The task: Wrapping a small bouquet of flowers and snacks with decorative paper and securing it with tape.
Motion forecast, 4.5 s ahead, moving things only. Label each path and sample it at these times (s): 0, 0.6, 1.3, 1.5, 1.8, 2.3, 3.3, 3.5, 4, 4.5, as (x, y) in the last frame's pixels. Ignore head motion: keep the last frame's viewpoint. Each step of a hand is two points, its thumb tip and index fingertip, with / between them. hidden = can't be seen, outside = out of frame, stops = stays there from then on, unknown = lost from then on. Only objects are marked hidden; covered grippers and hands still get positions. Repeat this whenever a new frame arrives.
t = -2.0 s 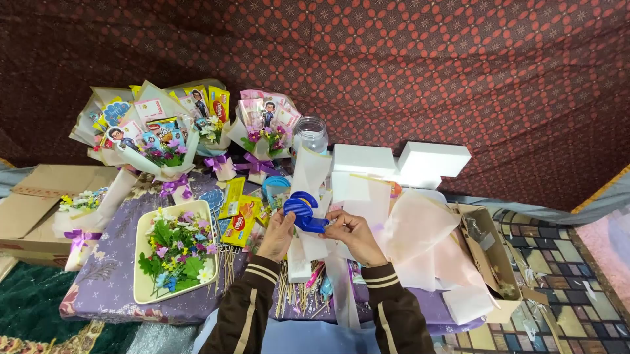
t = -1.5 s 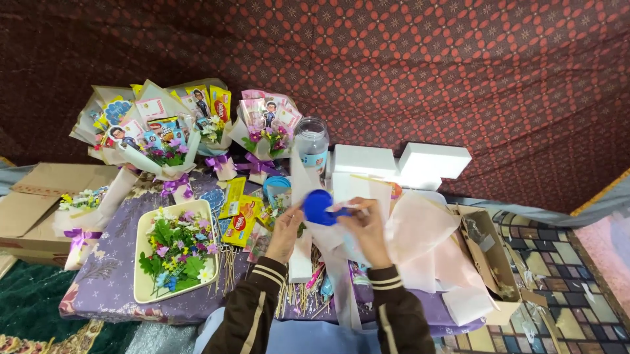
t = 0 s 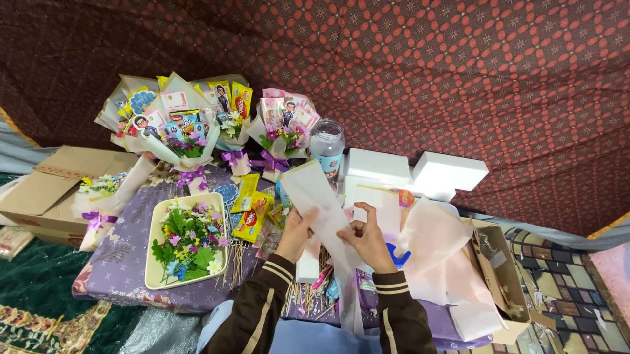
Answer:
left hand: (315, 211)/(312, 202) (332, 227)/(325, 218) (329, 225)/(322, 220) (325, 225)/(318, 220) (325, 225)/(318, 219) (328, 226)/(322, 219) (323, 224)/(317, 219) (327, 225)/(323, 220) (329, 227)/(326, 221) (332, 228)/(325, 220)
right hand: (341, 233)/(357, 208) (350, 222)/(358, 207) (345, 226)/(345, 224) (360, 219)/(357, 220) (365, 216)/(361, 214) (339, 229)/(345, 213) (348, 225)/(358, 210) (343, 226)/(352, 209) (338, 225)/(351, 210) (337, 230)/(349, 206)

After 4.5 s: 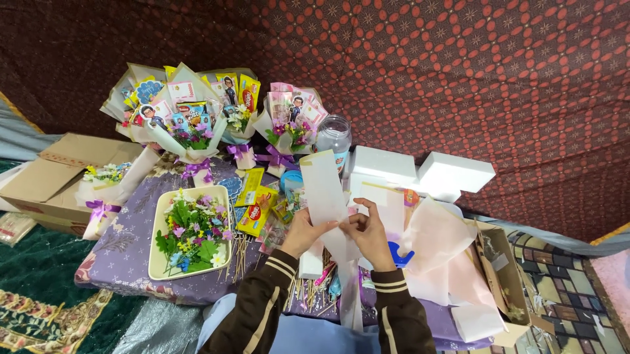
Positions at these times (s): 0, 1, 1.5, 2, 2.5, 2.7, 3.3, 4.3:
folded translucent white wrapping paper: (328, 203) (324, 209) (323, 204) (319, 201) (335, 191) (326, 192) (345, 176) (319, 185)
left hand: (337, 224)/(331, 216) (329, 231)/(324, 214) (320, 236)/(315, 206) (312, 225)/(306, 209) (316, 235)/(313, 204) (319, 232)/(315, 204) (317, 221)/(319, 224) (321, 221)/(313, 207)
right hand: (343, 226)/(355, 203) (342, 241)/(331, 228) (334, 241)/(322, 234) (324, 243)/(315, 235) (327, 233)/(324, 232) (333, 223)/(333, 231) (335, 226)/(334, 223) (330, 227)/(332, 213)

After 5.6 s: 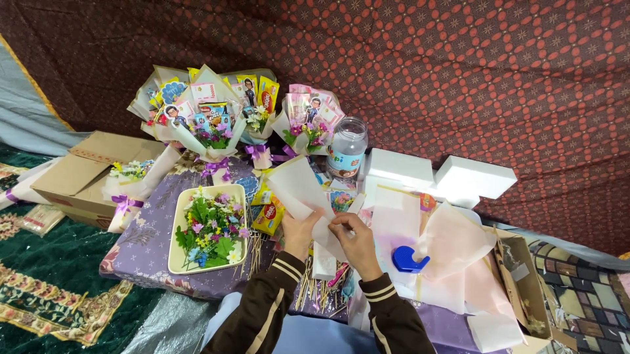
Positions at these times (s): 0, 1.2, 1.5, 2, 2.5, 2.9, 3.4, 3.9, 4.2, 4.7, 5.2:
folded translucent white wrapping paper: (308, 202) (331, 199) (330, 198) (335, 203) (322, 203) (309, 201) (318, 205) (327, 210) stops
left hand: (325, 211)/(307, 202) (336, 218)/(321, 203) (334, 218)/(317, 197) (328, 210)/(319, 200) (321, 206)/(310, 198) (317, 203)/(301, 196) (328, 211)/(311, 201) (330, 211)/(319, 204) (338, 221)/(325, 212) (335, 223)/(325, 206) (333, 229)/(327, 208)
right hand: (329, 226)/(332, 223) (343, 222)/(345, 214) (340, 223)/(357, 202) (343, 218)/(344, 220) (335, 229)/(340, 221) (335, 227)/(338, 222) (330, 225)/(340, 215) (337, 224)/(337, 228) (339, 223)/(339, 224) (341, 228)/(350, 215) (352, 248)/(333, 235)

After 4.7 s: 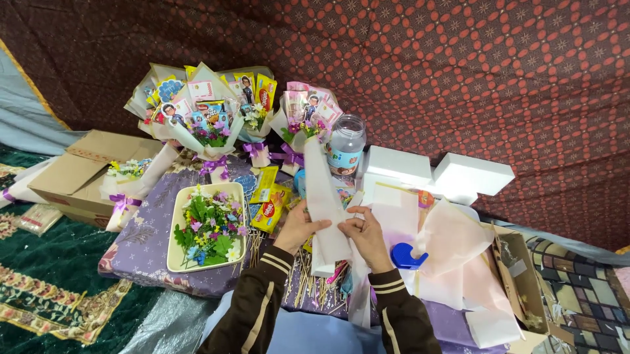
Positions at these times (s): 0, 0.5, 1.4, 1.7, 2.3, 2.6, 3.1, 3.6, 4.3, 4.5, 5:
folded translucent white wrapping paper: (325, 202) (328, 204) (328, 192) (336, 187) (340, 191) (314, 186) (280, 171) (304, 169) (310, 182) (307, 182) (303, 180)
flower and snack bouquet with red and white flowers: hidden hidden hidden hidden hidden (334, 208) (334, 198) (356, 179) (359, 183) (356, 182) (354, 181)
left hand: (333, 220)/(323, 203) (332, 226)/(325, 205) (329, 225)/(324, 206) (338, 235)/(326, 199) (329, 226)/(327, 205) (307, 205)/(304, 197) (288, 198)/(282, 186) (312, 208)/(316, 202) (321, 217)/(320, 194) (326, 225)/(326, 207) (329, 224)/(329, 224)
right hand: (340, 225)/(348, 212) (350, 245)/(331, 232) (341, 229)/(341, 234) (344, 223)/(347, 229) (345, 219)/(350, 217) (334, 230)/(341, 248) (319, 238)/(330, 240) (334, 228)/(346, 212) stops

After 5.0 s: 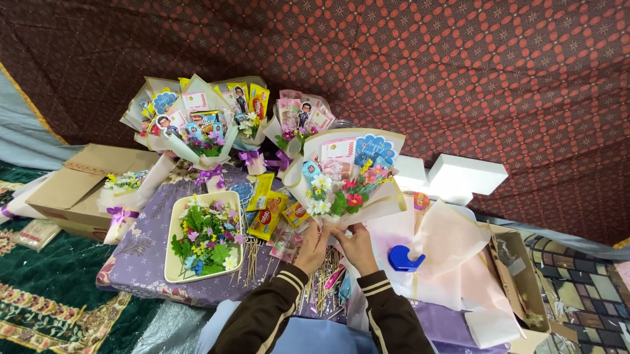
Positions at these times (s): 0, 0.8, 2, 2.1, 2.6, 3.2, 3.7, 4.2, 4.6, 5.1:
folded translucent white wrapping paper: (298, 185) (303, 185) (306, 195) (304, 194) (300, 181) (303, 185) (315, 195) (315, 194) (319, 198) (332, 191)
flower and snack bouquet with red and white flowers: (349, 185) (359, 181) (353, 180) (351, 179) (353, 179) (308, 200) stops
left hand: (326, 228)/(326, 228) (322, 227)/(327, 212) (327, 231)/(319, 210) (326, 230)/(319, 209) (305, 215)/(307, 214) (316, 218)/(310, 206) (318, 216)/(309, 202) (319, 216)/(298, 194) (320, 220)/(303, 197) (324, 217)/(316, 197)
right hand: (332, 232)/(344, 218) (334, 230)/(345, 213) (333, 234)/(339, 218) (332, 235)/(338, 218) (332, 227)/(340, 219) (346, 210)/(342, 213) (336, 236)/(337, 214) (345, 225)/(342, 210) (349, 250)/(332, 225) (345, 222)/(344, 229)

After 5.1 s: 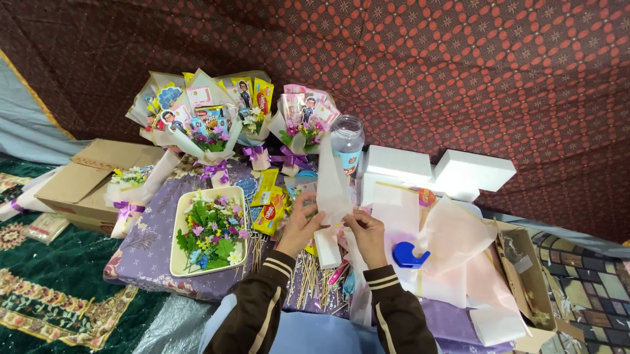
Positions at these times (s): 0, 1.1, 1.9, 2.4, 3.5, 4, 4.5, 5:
blue tape dispenser: (408, 256) (408, 256) (408, 256) (408, 254) (330, 228) (332, 233) (350, 232) (358, 240)
folded translucent white wrapping paper: (333, 187) (329, 202) (345, 192) (344, 201) (326, 181) (346, 190) (356, 192) (364, 201)
left hand: (325, 213)/(317, 194) (324, 220)/(312, 206) (335, 220)/(330, 203) (340, 220)/(352, 218) (329, 236)/(324, 218) (337, 245)/(336, 225) (346, 241)/(347, 226) (352, 252)/(355, 235)
right hand: (346, 218)/(345, 225) (341, 222)/(356, 206) (364, 221)/(385, 195) (415, 246)/(428, 246) (348, 221)/(339, 210) (347, 234)/(349, 232) (371, 236)/(373, 245) (382, 250)/(379, 237)

